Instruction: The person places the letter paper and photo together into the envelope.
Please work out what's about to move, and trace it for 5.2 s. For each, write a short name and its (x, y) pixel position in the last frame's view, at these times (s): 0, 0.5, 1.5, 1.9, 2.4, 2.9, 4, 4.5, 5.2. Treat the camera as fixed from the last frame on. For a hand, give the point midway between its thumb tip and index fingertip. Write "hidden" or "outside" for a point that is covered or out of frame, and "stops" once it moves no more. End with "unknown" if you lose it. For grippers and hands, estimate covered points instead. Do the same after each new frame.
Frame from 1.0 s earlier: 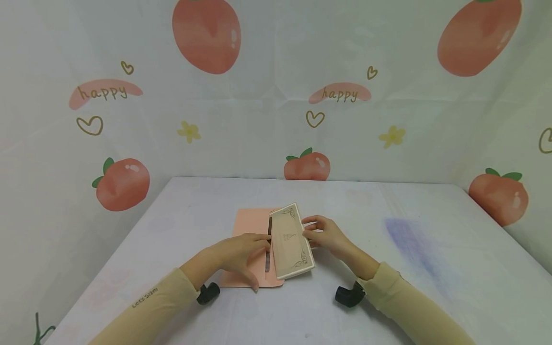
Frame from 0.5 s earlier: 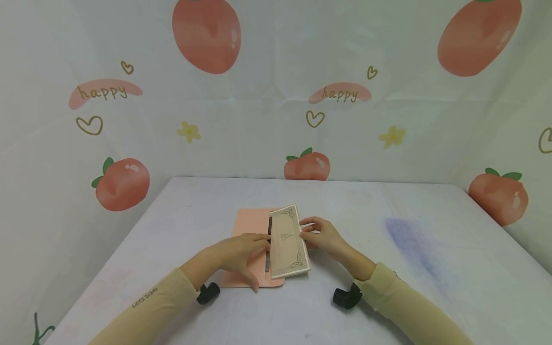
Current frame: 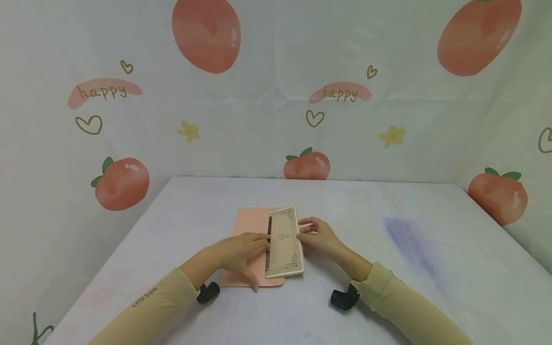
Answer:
right hand: (295, 232) (292, 232) (290, 234) (289, 234) (287, 233) (285, 235) (282, 236) (280, 236) (278, 238)

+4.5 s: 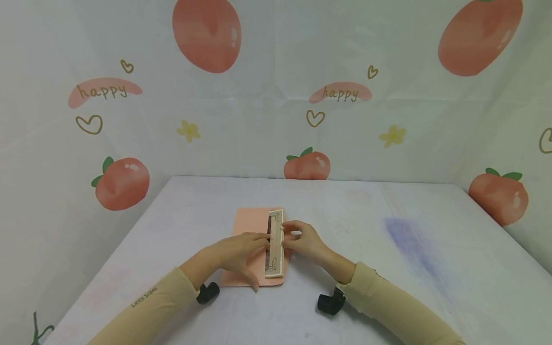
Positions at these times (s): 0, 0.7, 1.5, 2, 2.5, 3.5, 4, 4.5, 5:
right hand: (280, 236) (278, 238) (275, 238) (273, 237) (271, 237) (268, 234) (267, 233) (266, 234) (272, 233)

